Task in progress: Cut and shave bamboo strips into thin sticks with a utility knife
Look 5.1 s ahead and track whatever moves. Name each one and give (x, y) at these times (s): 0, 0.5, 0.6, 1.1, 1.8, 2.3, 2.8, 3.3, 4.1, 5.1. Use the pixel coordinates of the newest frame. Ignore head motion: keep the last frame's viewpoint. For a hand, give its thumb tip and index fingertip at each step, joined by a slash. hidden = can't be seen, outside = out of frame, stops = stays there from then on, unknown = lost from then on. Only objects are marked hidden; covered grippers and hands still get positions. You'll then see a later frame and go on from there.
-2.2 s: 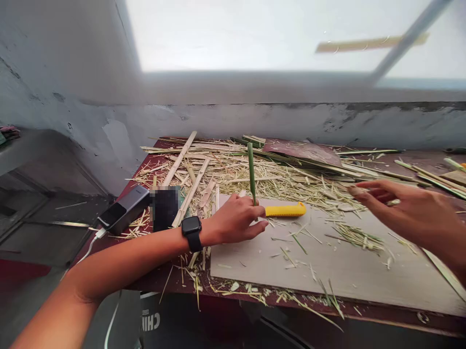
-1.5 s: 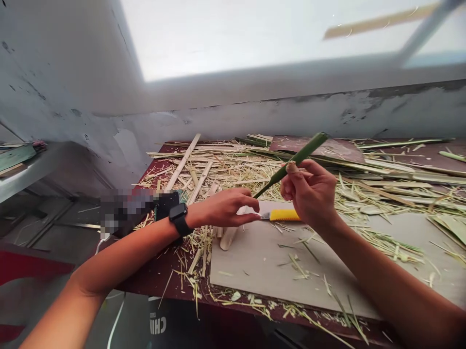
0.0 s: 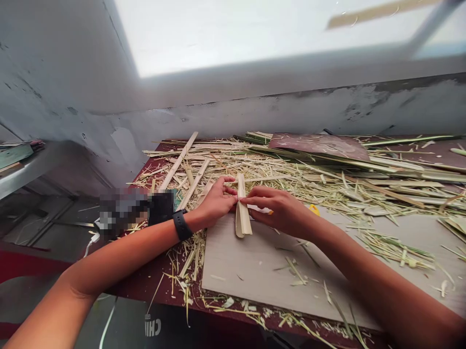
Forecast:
green-backed tapered bamboo strip: (244, 206) (241, 206) (241, 206) (240, 204) (249, 193) (256, 194) (255, 194) (256, 193) stops
left hand: (238, 198)/(236, 182) (242, 196)/(236, 182) (242, 196)/(236, 182) (241, 191)/(238, 182) (247, 193)/(248, 189) (249, 199)/(252, 196) (253, 204)/(252, 197) (255, 203)/(252, 195) (251, 199)/(246, 210) (256, 201)/(244, 210)
right hand: (247, 208)/(235, 204) (248, 211)/(236, 209) (248, 210)/(236, 208) (248, 210)/(234, 206) (248, 206)/(242, 206) (263, 175)/(278, 188) (264, 178)/(271, 188) (268, 178)/(272, 181) (275, 172)/(277, 179) (274, 173)/(277, 182)

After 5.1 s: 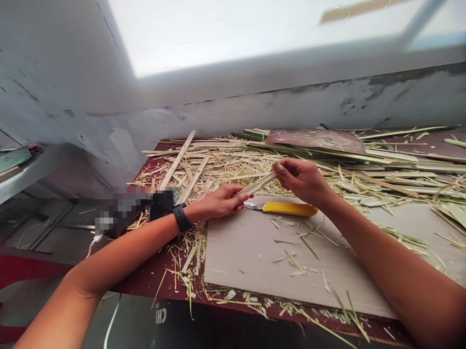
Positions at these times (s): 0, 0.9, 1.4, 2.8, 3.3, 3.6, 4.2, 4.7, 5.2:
green-backed tapered bamboo strip: (256, 185) (258, 196) (257, 195) (266, 198) (259, 199) (252, 202) (256, 201) (258, 200) (260, 201)
left hand: (254, 195)/(244, 205) (255, 196)/(247, 211) (256, 203)/(245, 211) (256, 205)/(244, 214) (256, 203)/(243, 213) (255, 185)/(254, 215) (260, 211)/(254, 214) (259, 207)/(244, 212) (261, 209)/(243, 211)
right hand: (271, 167)/(275, 177) (262, 173)/(287, 186) (263, 173)/(285, 187) (283, 157)/(268, 185) (255, 179)/(275, 193) (256, 179)/(276, 195) (255, 180)/(277, 195) (255, 183)/(278, 193) (259, 179)/(283, 192)

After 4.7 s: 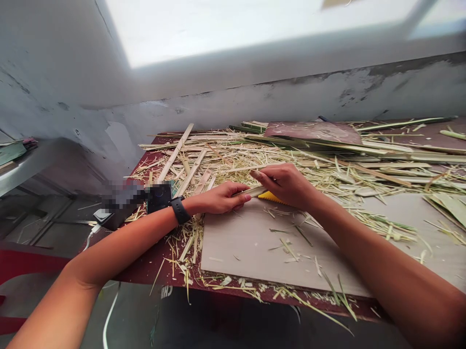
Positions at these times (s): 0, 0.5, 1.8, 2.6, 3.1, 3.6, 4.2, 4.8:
green-backed tapered bamboo strip: (255, 191) (257, 192) (259, 192) (258, 192) (260, 192) (260, 192) (241, 164) (231, 159)
yellow utility knife: (269, 196) (269, 196) (269, 196) (269, 196) (269, 196) (269, 196) (270, 196) (276, 173)
left hand: (255, 197)/(241, 203) (257, 199)/(239, 202) (256, 198)/(253, 207) (259, 201)/(240, 206) (258, 197)/(250, 207) (257, 198)/(250, 207) (241, 170)/(244, 182) (233, 162)/(235, 177)
right hand: (251, 174)/(274, 184) (256, 170)/(280, 182) (259, 172)/(283, 182) (260, 172)/(284, 182) (259, 172)/(283, 182) (262, 168)/(276, 186) (248, 191)/(263, 194) (257, 172)/(270, 175)

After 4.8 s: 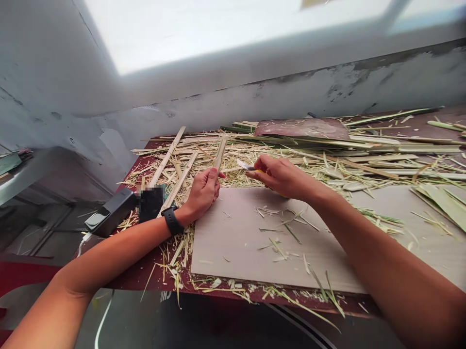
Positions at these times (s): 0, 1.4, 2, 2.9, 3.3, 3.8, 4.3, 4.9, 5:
green-backed tapered bamboo strip: (218, 161) (244, 177) stops
yellow utility knife: (258, 174) (275, 158) (273, 158) stops
left hand: (220, 164)/(224, 178) (241, 190)/(232, 199) (240, 187)/(240, 195) stops
right hand: (246, 173)/(259, 175) (254, 153)/(263, 163) (251, 154)/(263, 163) (251, 154)/(264, 166) (253, 154)/(263, 166) stops

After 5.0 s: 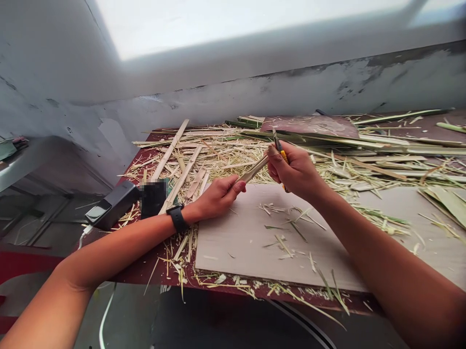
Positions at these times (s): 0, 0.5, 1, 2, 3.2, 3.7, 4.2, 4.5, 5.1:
yellow utility knife: (283, 155) (281, 156) (274, 161) (254, 175) (252, 177) stops
left hand: (247, 182)/(243, 193) (246, 183)/(244, 193) (245, 180)/(243, 191) (245, 173)/(241, 189) stops
right hand: (267, 148)/(273, 163) (266, 149)/(274, 164) (275, 147)/(276, 178) (246, 176)/(247, 189) (246, 177)/(247, 189) (245, 179)/(247, 190) (243, 180)/(255, 191) stops

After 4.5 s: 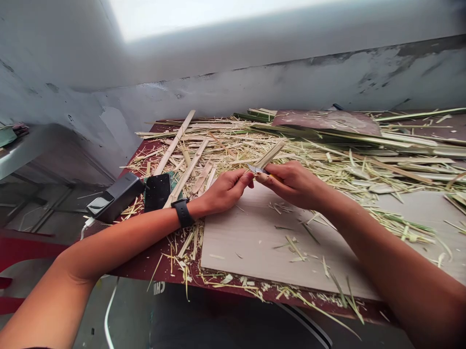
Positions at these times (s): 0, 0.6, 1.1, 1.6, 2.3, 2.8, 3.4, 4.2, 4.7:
right hand: (254, 178)/(264, 188) (254, 178)/(263, 188) (254, 178)/(265, 189) (256, 175)/(271, 186) (255, 175)/(267, 185) (256, 173)/(266, 184) (258, 172)/(276, 182) (256, 174)/(267, 185) (256, 175)/(270, 187)

